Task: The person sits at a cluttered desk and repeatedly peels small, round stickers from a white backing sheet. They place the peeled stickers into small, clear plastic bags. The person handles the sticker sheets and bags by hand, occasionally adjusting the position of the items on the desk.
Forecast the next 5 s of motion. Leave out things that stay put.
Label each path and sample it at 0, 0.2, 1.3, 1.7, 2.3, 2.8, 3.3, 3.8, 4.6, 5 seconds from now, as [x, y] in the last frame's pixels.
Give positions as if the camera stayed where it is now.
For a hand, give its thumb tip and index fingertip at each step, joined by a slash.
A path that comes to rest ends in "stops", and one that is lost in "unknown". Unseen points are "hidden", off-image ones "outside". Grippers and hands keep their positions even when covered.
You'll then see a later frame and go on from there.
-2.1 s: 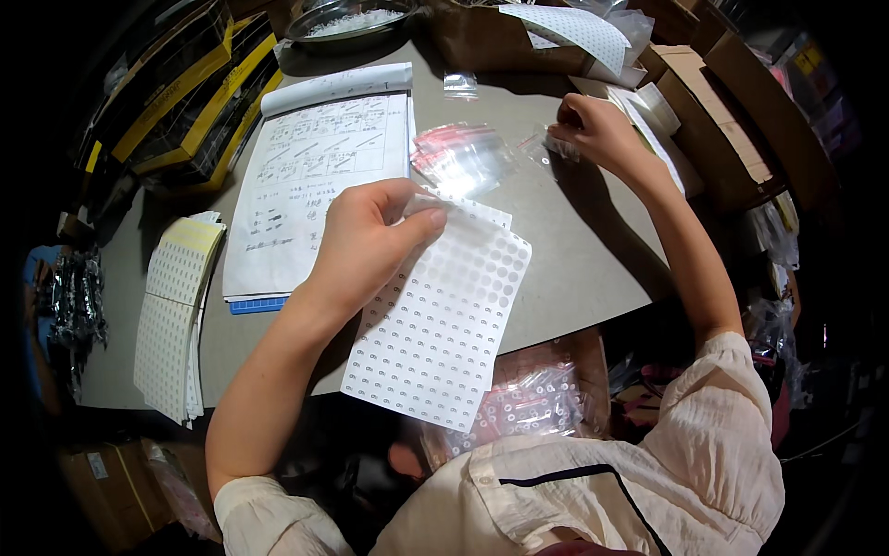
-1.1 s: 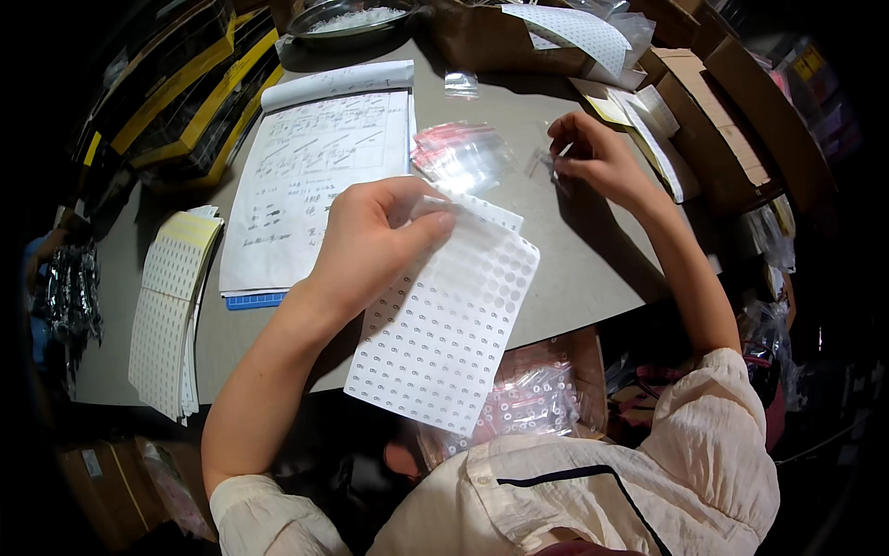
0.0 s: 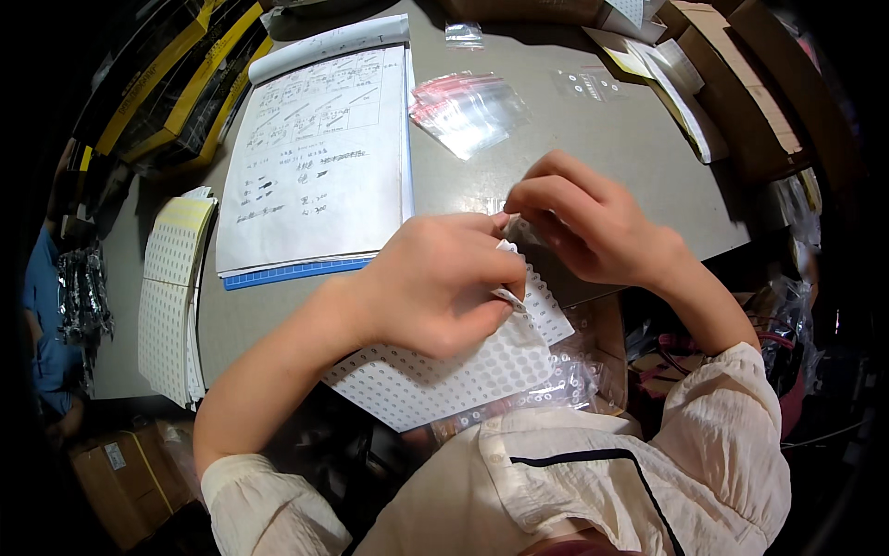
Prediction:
white sheets of round stickers: [451, 347] [451, 349] [461, 267] [380, 231] [389, 197] [379, 217] [470, 269] [506, 272] [492, 295] [491, 291]
small clear zip bag: [589, 83] [589, 83] [570, 129] [565, 141] [575, 146] [558, 342] hidden hidden hidden hidden
small clear zip bag: [511, 222] [522, 220] [530, 214] [533, 212] [533, 212] [521, 278] hidden hidden hidden hidden
small clear zip bag: hidden hidden hidden hidden hidden hidden hidden hidden [478, 57] [502, 55]
left hand: [488, 302]/[498, 296] [491, 302]/[500, 295] [409, 183]/[422, 168] [269, 112]/[306, 85] [286, 105]/[316, 81] [268, 101]/[301, 77] [452, 172]/[451, 159] [462, 174]/[462, 186] [476, 190]/[467, 215] [474, 188]/[464, 212]
right hand: [553, 215]/[515, 196] [569, 199]/[532, 170] [581, 94]/[570, 68] [570, 215]/[564, 134] [584, 168]/[580, 109] [570, 406]/[510, 290] [566, 191]/[551, 139] [511, 165]/[506, 152] [490, 53]/[495, 53] [502, 50]/[506, 45]

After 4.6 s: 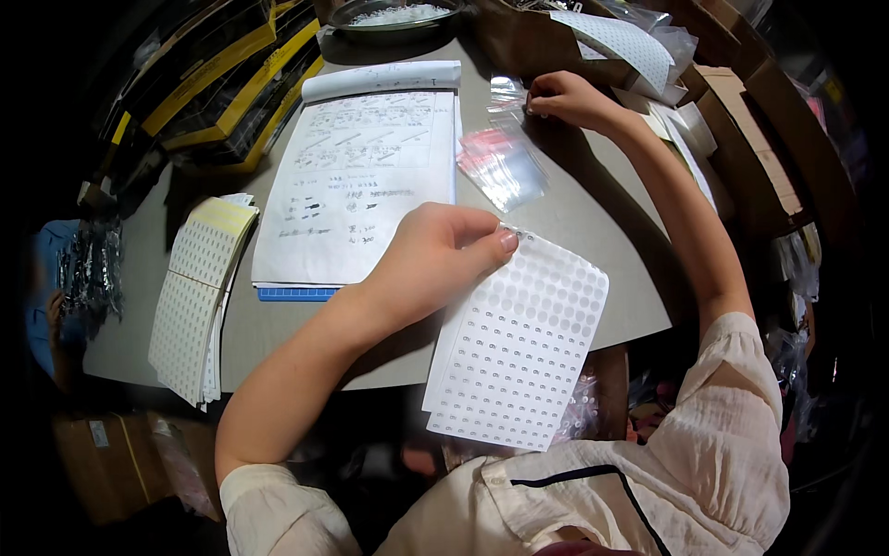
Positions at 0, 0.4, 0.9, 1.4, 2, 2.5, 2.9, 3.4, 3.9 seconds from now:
white sheets of round stickers: [517, 338] [516, 334] [525, 320] [515, 331] [507, 327] [508, 324] [510, 324] [509, 329] [521, 327]
small clear zip bag: [517, 111] [540, 113] [559, 125] [590, 139] stops
small clear zip bag: hidden [510, 123] [510, 123] [510, 123] [520, 127] [550, 129] stops
small clear zip bag: [506, 90] [506, 90] [506, 90] [506, 90] [506, 90] [510, 91] [529, 97] [572, 177] [595, 182]
left hand: [513, 242]/[500, 263] [512, 240]/[498, 260] [502, 228]/[495, 240] [501, 231]/[490, 238] [500, 225]/[488, 240] [496, 227]/[489, 231] [494, 229]/[489, 233] [490, 232]/[487, 240] [501, 234]/[494, 239]
right hand: [527, 107]/[531, 108] [539, 107]/[543, 102] [562, 133]/[584, 121] [524, 228]/[529, 208] [536, 126]/[537, 129] [530, 102]/[537, 89] [544, 95]/[541, 108] [592, 172]/[594, 168] [607, 177]/[625, 166]

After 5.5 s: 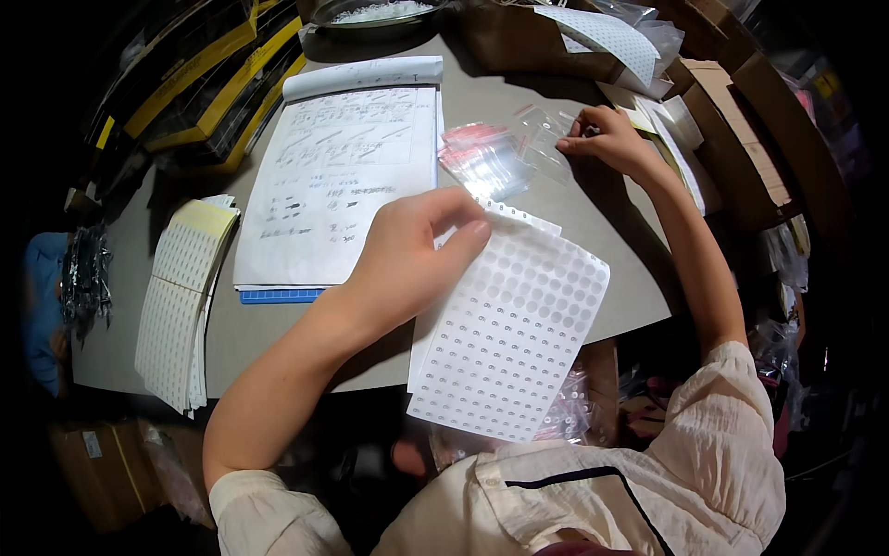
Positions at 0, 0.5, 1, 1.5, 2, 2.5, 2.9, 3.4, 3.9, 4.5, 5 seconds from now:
white sheets of round stickers: [507, 324] [496, 334] [491, 339] [490, 341] [489, 342] [491, 336] [494, 338] [494, 339] [496, 336] [498, 332] [502, 323]
small clear zip bag: [567, 129] [595, 136] [595, 136] [595, 136] [595, 136] [595, 136] [592, 141] [590, 145] [585, 152] hidden hidden
small clear zip bag: [547, 161] [547, 161] [547, 161] [547, 161] [573, 160] [575, 175] [575, 175] [575, 175] [575, 175] [564, 170] [585, 187]
left hand: [483, 230]/[474, 231] [488, 251]/[480, 244] [491, 250]/[481, 245] [483, 255]/[478, 252] [482, 251]/[478, 251] [484, 247]/[476, 247] [485, 248]/[476, 247] [483, 248]/[475, 247] [478, 243]/[472, 247] [479, 240]/[474, 242] [474, 226]/[468, 232]
right hand: [558, 149]/[577, 144] [534, 210]/[533, 189] [526, 230]/[528, 208] [582, 154]/[581, 148] [565, 156]/[571, 156] [558, 128]/[563, 122] [538, 127]/[537, 109] [595, 139]/[585, 122] [580, 143]/[574, 122] [569, 193]/[558, 136] [597, 210]/[597, 144]

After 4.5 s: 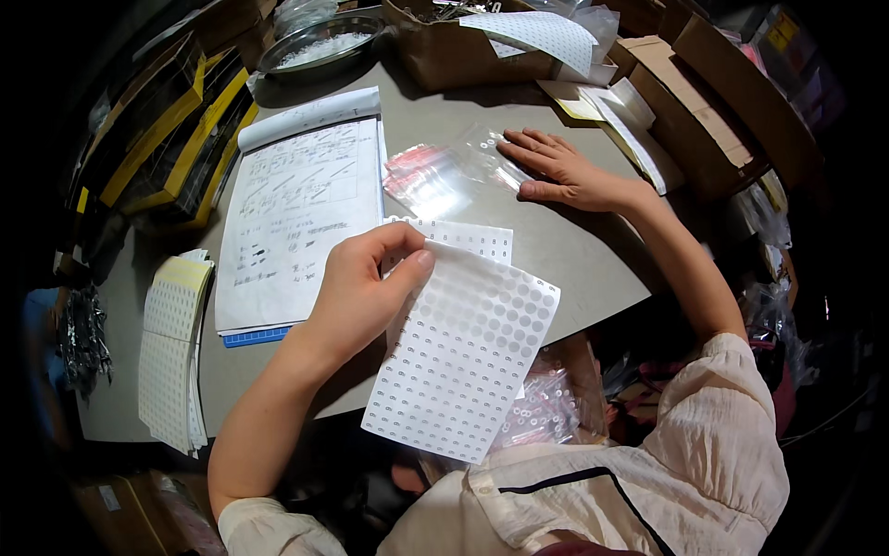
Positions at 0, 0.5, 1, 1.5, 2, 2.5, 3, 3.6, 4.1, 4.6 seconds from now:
white sheets of round stickers: [461, 345] [463, 335] [463, 336] [421, 281] [441, 319] [438, 325] [456, 351] [460, 344] stops
small clear zip bag: [481, 142] [481, 142] [533, 161] [505, 243] hidden hidden hidden hidden hidden hidden
small clear zip bag: [510, 177] [535, 189] [551, 200] [539, 274] hidden hidden hidden hidden hidden hidden
left hand: [429, 261]/[426, 263] [422, 248]/[419, 254] [418, 245]/[418, 252] [340, 190]/[352, 186] [382, 228]/[387, 218] [404, 234]/[405, 231] [426, 270]/[432, 258] [427, 257]/[426, 257] stops
right hand: [521, 198]/[504, 144] [549, 209]/[542, 144] [562, 241]/[554, 175] [543, 304]/[527, 221] [595, 439]/[569, 425] [528, 253]/[528, 237] [461, 232]/[458, 202] [515, 91]/[518, 92] [509, 92]/[529, 87] [540, 82]/[534, 75]

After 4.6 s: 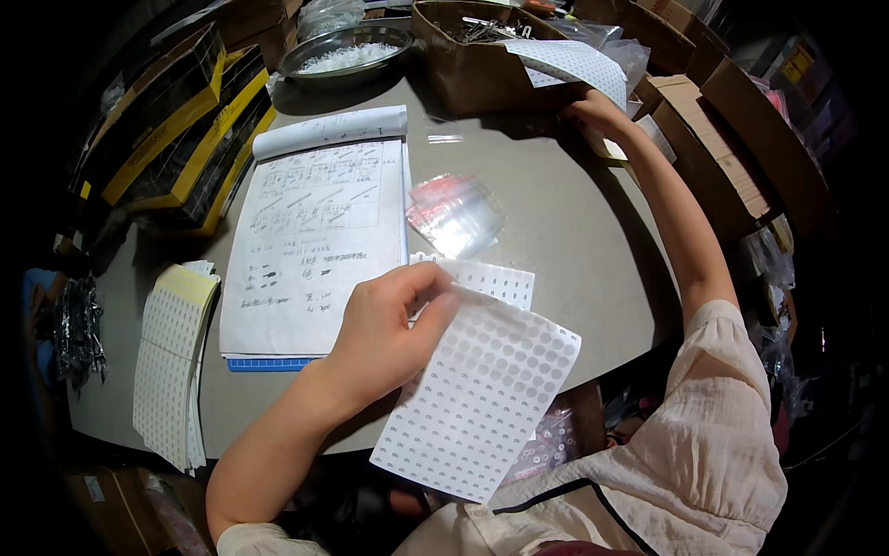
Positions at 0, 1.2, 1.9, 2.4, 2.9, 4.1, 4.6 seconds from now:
white sheets of round stickers: [476, 386] [462, 326] [437, 293] [395, 291] [463, 397] [470, 371] [496, 373]
small clear zip bag: hidden [547, 142] [550, 149] [537, 318] hidden hidden hidden
left hand: [450, 302]/[445, 302] [398, 233]/[402, 234] [347, 201]/[357, 196] [304, 189]/[317, 166] [446, 301]/[453, 297] [441, 284]/[438, 283] [449, 296]/[439, 296]
right hand: [564, 113]/[558, 104] [541, 169]/[546, 131] [560, 158]/[582, 134] [563, 411]/[534, 328] [518, 169]/[505, 170] [567, 326]/[563, 299] [562, 287]/[559, 278]

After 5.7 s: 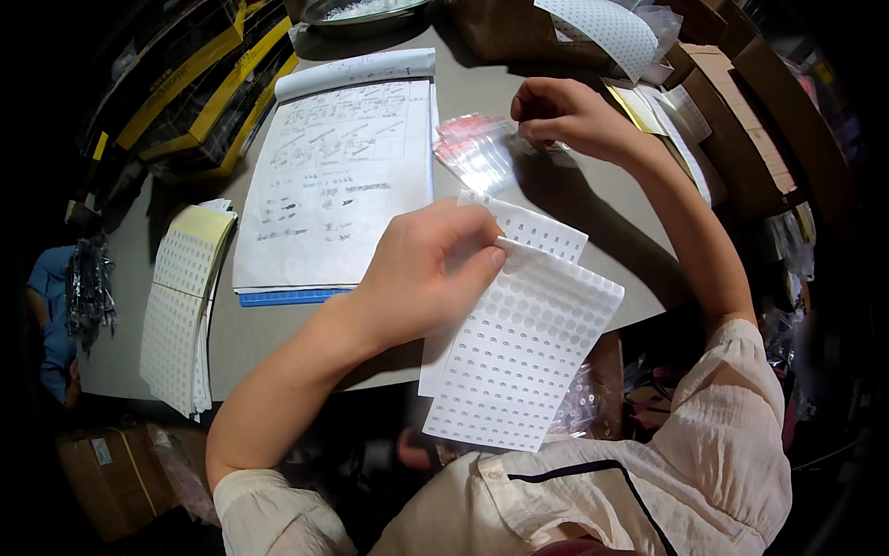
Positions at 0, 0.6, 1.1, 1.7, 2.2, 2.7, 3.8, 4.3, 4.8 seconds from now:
single white sticker sheet: [604, 31] [604, 31] [604, 31] [604, 31] [604, 31] [604, 31] [597, 152] [602, 146] [609, 21]
small clear zip bag: [542, 162] [542, 162] [542, 162] [564, 128] hidden hidden hidden hidden [583, 126]
small clear zip bag: hidden hidden [521, 129] [521, 129] [521, 129] [508, 120] [605, 219] stops
left hand: [494, 259]/[489, 248] [496, 265]/[488, 250] [499, 276]/[500, 266] [499, 265]/[488, 263] [498, 259]/[484, 257] [500, 260]/[489, 257] [489, 257]/[478, 255] [490, 261]/[480, 260] [486, 249]/[475, 251]
right hand: [525, 133]/[526, 126] [502, 205]/[497, 182] [504, 230]/[502, 206] [558, 123]/[569, 127] [519, 93]/[517, 89] [517, 117]/[511, 107] [650, 168]/[644, 132] [645, 123]/[621, 83] [665, 23]/[644, 37]

